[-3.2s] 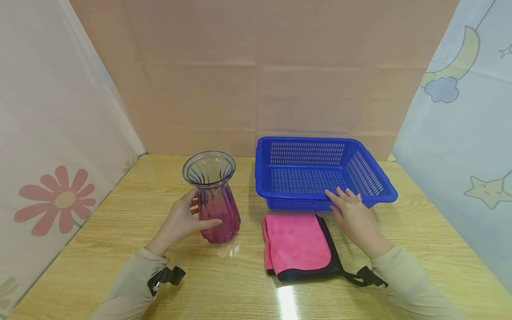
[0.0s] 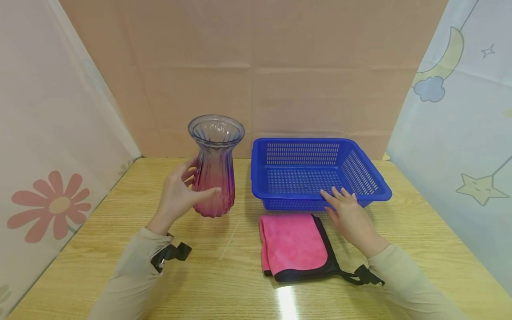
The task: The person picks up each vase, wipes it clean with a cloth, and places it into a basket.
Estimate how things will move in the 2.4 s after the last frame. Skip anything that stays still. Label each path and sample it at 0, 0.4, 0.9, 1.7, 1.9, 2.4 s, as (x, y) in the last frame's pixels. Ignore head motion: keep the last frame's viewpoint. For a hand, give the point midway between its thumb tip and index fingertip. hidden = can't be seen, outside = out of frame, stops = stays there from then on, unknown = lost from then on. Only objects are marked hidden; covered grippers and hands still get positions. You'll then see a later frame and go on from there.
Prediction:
purple and blue ribbed glass vase: (215, 168) (218, 161) (225, 152) (239, 132) (243, 131) (260, 123)
left hand: (210, 173) (214, 166) (220, 157) (234, 139) (238, 136) (256, 130)

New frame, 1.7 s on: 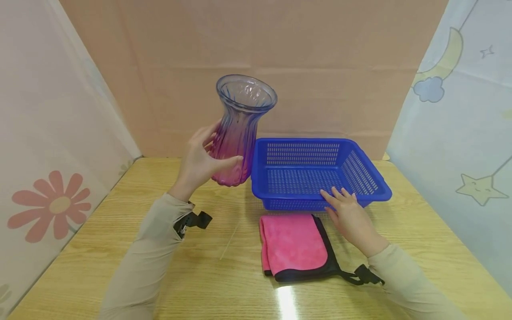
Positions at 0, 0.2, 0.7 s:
purple and blue ribbed glass vase: (239, 132) (243, 131) (261, 123)
left hand: (234, 139) (238, 137) (256, 130)

